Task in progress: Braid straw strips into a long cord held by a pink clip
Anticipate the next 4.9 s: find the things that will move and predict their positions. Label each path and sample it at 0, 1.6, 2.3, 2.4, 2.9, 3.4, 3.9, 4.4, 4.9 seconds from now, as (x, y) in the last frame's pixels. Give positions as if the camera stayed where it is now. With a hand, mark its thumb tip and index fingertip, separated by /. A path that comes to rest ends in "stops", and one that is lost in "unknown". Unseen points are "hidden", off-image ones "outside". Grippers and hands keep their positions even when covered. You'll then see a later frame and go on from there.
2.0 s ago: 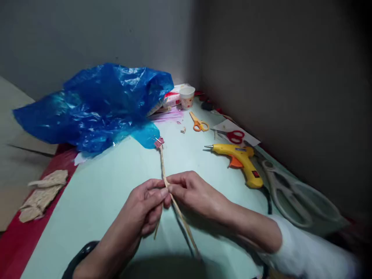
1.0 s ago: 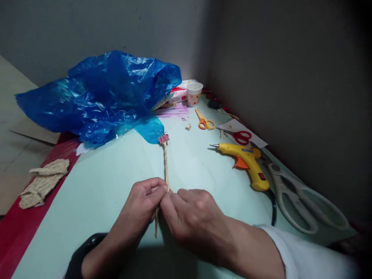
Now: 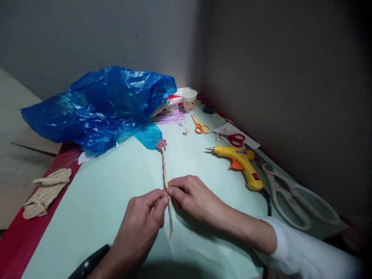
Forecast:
left hand: (170, 197)/(167, 215) (174, 193)/(166, 201) (172, 192)/(167, 203) (172, 191)/(165, 205) (173, 196)/(168, 207) (171, 196)/(170, 207) (168, 205)/(165, 225) (170, 205)/(172, 216) (172, 194)/(174, 194)
right hand: (170, 190)/(180, 204) (179, 208)/(175, 204) unknown

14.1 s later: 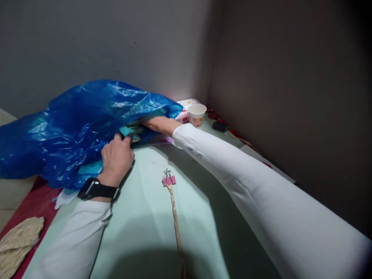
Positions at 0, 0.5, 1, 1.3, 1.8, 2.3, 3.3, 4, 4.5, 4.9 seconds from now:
blue plastic bag: (84, 130) (94, 127) (71, 135) (69, 137) (61, 138) (53, 144) (52, 144) (72, 141) (63, 143) (52, 143)
left hand: (130, 144)/(131, 138) (133, 147)/(132, 135) (128, 147)/(136, 137) (128, 146)/(134, 140) (135, 140)/(142, 139) (156, 150)/(156, 144) (147, 132)/(150, 134) (149, 139)/(146, 137) (154, 142)/(151, 138) (145, 141)/(143, 134)
right hand: (144, 126)/(137, 122) (139, 127)/(139, 125) (137, 103)/(136, 99) (142, 118)/(142, 118) (143, 133)/(145, 137) (158, 131)/(161, 136) (149, 131)/(153, 131) unknown

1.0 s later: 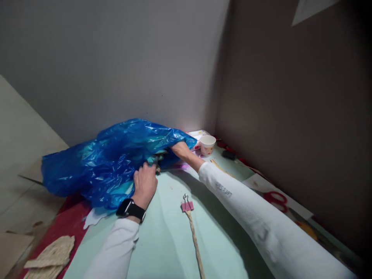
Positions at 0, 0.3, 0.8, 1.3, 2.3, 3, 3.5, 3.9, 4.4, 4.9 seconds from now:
blue plastic bag: (113, 161) (112, 163) (109, 164) (104, 168) (108, 169) (116, 167) (115, 167) (113, 168) (104, 171) (78, 191)
wide piece of straw husk: hidden hidden hidden hidden hidden hidden hidden hidden (179, 152) (197, 155)
left hand: (150, 172)/(156, 163) (150, 172)/(155, 166) (158, 166)/(163, 166) (177, 177)/(176, 171) (170, 160)/(171, 162) (168, 166)/(165, 163) (173, 169)/(169, 165) (166, 167)/(163, 161) (167, 165)/(163, 160) (166, 158)/(170, 157)
right hand: (161, 137)/(160, 133) (164, 148)/(163, 147) (166, 161)/(167, 164) (179, 159)/(180, 163) (169, 159)/(172, 159) unknown

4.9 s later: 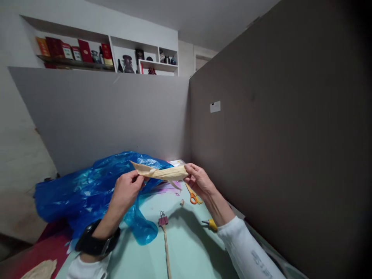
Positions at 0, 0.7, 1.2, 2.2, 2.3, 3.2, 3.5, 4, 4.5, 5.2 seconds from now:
wide piece of straw husk: (163, 173) (158, 173) (164, 188) (166, 180) (167, 180) (208, 200) (213, 205) stops
thin straw strip: hidden hidden hidden (145, 167) (147, 168) (150, 185) (163, 197) (185, 212) (181, 206) (202, 231)
left hand: (147, 176)/(150, 176) (141, 169)/(140, 167) (152, 182)/(158, 185) (154, 170)/(156, 172) (155, 172)/(156, 173) (157, 171)/(156, 175) (171, 181)/(171, 186) (164, 176)/(163, 180) (163, 179)/(163, 182) (167, 227)/(162, 238)

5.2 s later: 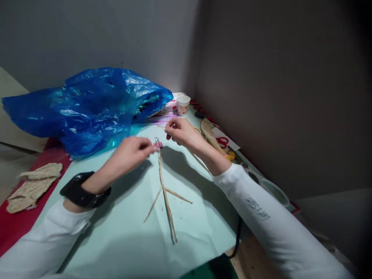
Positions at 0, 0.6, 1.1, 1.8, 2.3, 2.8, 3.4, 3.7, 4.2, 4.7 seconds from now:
braided straw cord with pink clip: (162, 177) (157, 179) (154, 174) (155, 170) (157, 170) stops
thin straw strip: (195, 155) (191, 183) (186, 190) (188, 188) (190, 186) (192, 186) (193, 188) (191, 188) (171, 178) (173, 180)
left hand: (158, 148)/(152, 156) (155, 188)/(153, 193) (156, 185)/(152, 190) (163, 181)/(159, 188) (161, 182)/(160, 188) (161, 181)/(161, 188) (163, 179)/(163, 188) (157, 177)/(157, 191) (159, 184)/(157, 197) (163, 202)/(166, 207)
right hand: (166, 130)/(166, 133) (159, 165)/(164, 172) (153, 193)/(161, 191) (159, 191)/(171, 187) (165, 187)/(171, 188) (165, 187)/(170, 190) (164, 187)/(165, 193) (161, 184)/(169, 189) (157, 187)/(169, 192) (161, 187)/(160, 196)

